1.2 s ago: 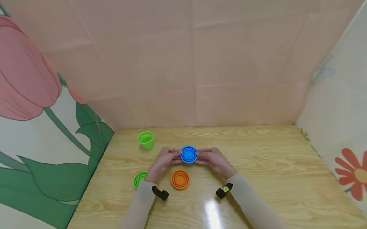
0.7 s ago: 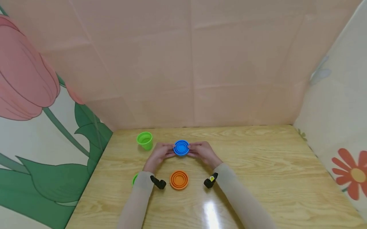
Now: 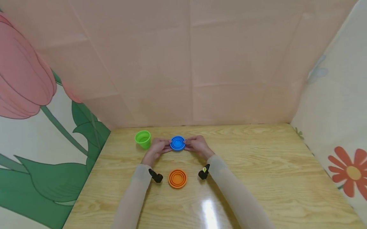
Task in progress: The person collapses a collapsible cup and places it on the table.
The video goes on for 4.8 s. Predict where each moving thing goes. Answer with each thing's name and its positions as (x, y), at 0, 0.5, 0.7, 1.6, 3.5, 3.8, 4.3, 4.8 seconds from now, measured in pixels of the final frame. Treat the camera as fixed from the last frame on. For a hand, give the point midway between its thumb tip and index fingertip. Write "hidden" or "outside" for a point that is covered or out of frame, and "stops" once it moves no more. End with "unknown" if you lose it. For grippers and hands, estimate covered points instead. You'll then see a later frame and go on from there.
green collapsible cup: (143, 139) (143, 139) (143, 139) (143, 139) (144, 139) (146, 139) (152, 138) (167, 141)
left hand: (177, 142) (176, 141) (176, 142) (174, 142) (148, 139) (150, 139) (157, 138) (171, 141)
right hand: (191, 142) (190, 142) (190, 143) (191, 138) (153, 137) (155, 138) (161, 137) (176, 140)

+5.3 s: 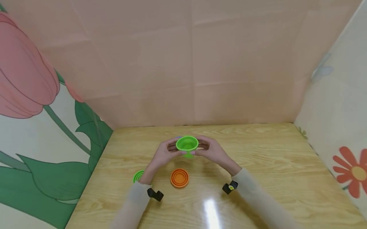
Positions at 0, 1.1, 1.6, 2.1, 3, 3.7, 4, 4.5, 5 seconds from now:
green collapsible cup: (188, 146) (206, 162) (206, 163) (206, 166) (203, 169) (202, 170) (201, 170) (206, 169) (206, 164)
left hand: (192, 146) (210, 162) (210, 162) (207, 161) stops
right hand: (197, 146) (215, 163) (216, 164) (216, 165) (217, 162) (218, 166) (219, 167) (220, 165) (219, 159)

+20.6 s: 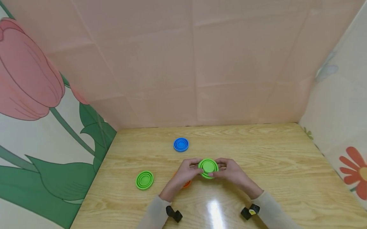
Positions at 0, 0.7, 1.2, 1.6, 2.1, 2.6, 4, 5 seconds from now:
green collapsible cup: (208, 169) (208, 170) (207, 170) (206, 168) (207, 167) (208, 167) (206, 167) (190, 155)
left hand: (211, 166) (209, 166) (208, 167) (207, 166) (207, 163) (206, 166) (205, 164) (189, 154)
right hand: (217, 170) (219, 168) (219, 167) (216, 167) (216, 165) (219, 166) (220, 167) (204, 154)

